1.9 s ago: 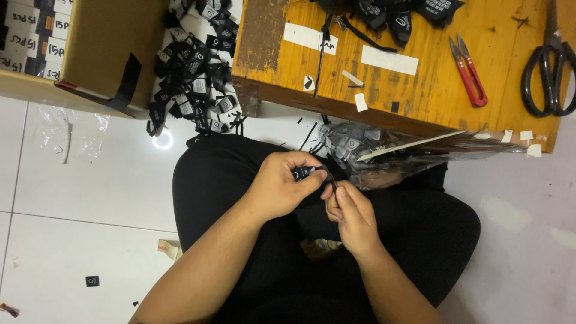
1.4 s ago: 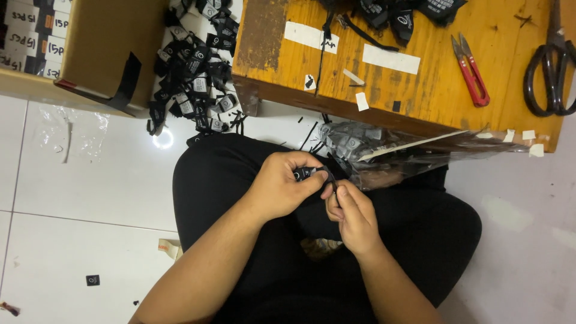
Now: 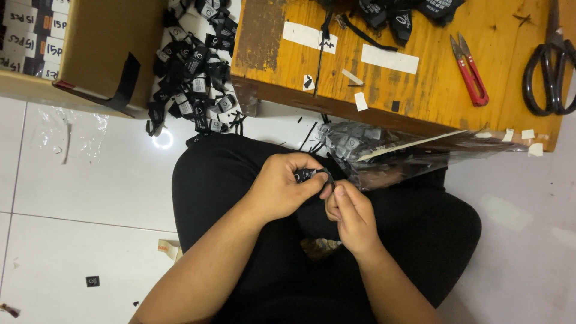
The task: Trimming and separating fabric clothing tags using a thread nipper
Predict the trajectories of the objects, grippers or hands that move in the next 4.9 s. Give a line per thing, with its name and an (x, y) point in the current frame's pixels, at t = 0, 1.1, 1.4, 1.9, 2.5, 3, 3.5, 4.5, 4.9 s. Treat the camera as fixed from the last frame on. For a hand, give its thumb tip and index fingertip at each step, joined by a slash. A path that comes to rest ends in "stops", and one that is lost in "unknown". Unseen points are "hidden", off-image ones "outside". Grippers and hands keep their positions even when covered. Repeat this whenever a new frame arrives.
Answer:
white-handled thread nipper: (335, 191) (365, 193) (367, 193) (365, 196) (362, 194) (353, 185) (340, 191) stops
small bunch of black fabric tags: (311, 175) (327, 180) (328, 179) (328, 179) (322, 180) (315, 169) (315, 173) stops
left hand: (323, 177)/(325, 177) (329, 197)/(323, 193) (323, 194)/(324, 193) (321, 193)/(328, 168) (327, 185)/(329, 177) (319, 174)/(319, 169) (324, 177)/(324, 175) (324, 177)/(329, 175) (323, 178)/(328, 177)
right hand: (342, 186)/(321, 196) (339, 186)/(346, 182) (338, 186)/(349, 184) (337, 187)/(343, 187) (336, 190)/(342, 183) (358, 182)/(335, 185) (348, 184)/(324, 194) stops

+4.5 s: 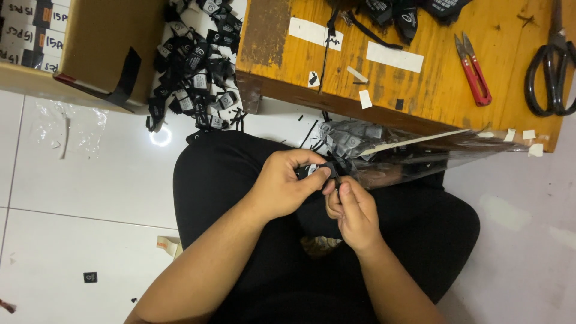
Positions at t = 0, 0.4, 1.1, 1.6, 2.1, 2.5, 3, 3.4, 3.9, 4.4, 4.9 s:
left hand: (326, 174)/(331, 173) (325, 176)/(330, 174) (327, 175)/(331, 173) (326, 175)/(331, 173) (329, 175)/(335, 179) (327, 171)/(333, 177) (329, 173)/(335, 180) stops

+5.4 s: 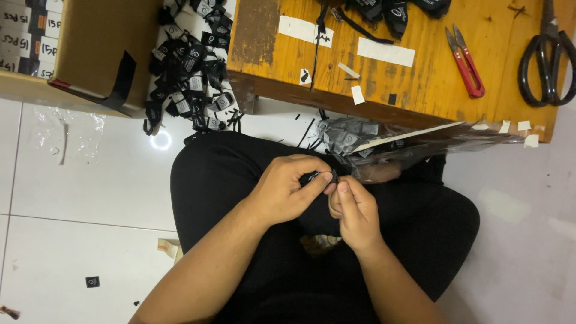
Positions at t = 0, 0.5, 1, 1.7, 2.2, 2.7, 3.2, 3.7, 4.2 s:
white-handled thread nipper: (337, 184) (345, 187) (364, 188) (363, 185) (360, 189) (367, 188) (364, 190) (364, 191) (358, 190)
left hand: (327, 175)/(333, 181) (328, 174)/(334, 179) (326, 185)/(329, 183) (314, 185)/(325, 180) (335, 196)/(319, 191) (324, 184)/(330, 171) (323, 177)/(327, 169) (325, 177)/(322, 167) (326, 178)/(325, 171)
right hand: (346, 181)/(323, 193) (356, 180)/(329, 188) (346, 181)/(344, 175) (340, 182)/(343, 178) (333, 189)/(339, 184) (340, 180)/(346, 179) (334, 183)/(344, 183) (334, 183)/(345, 175) (331, 186)/(339, 174)

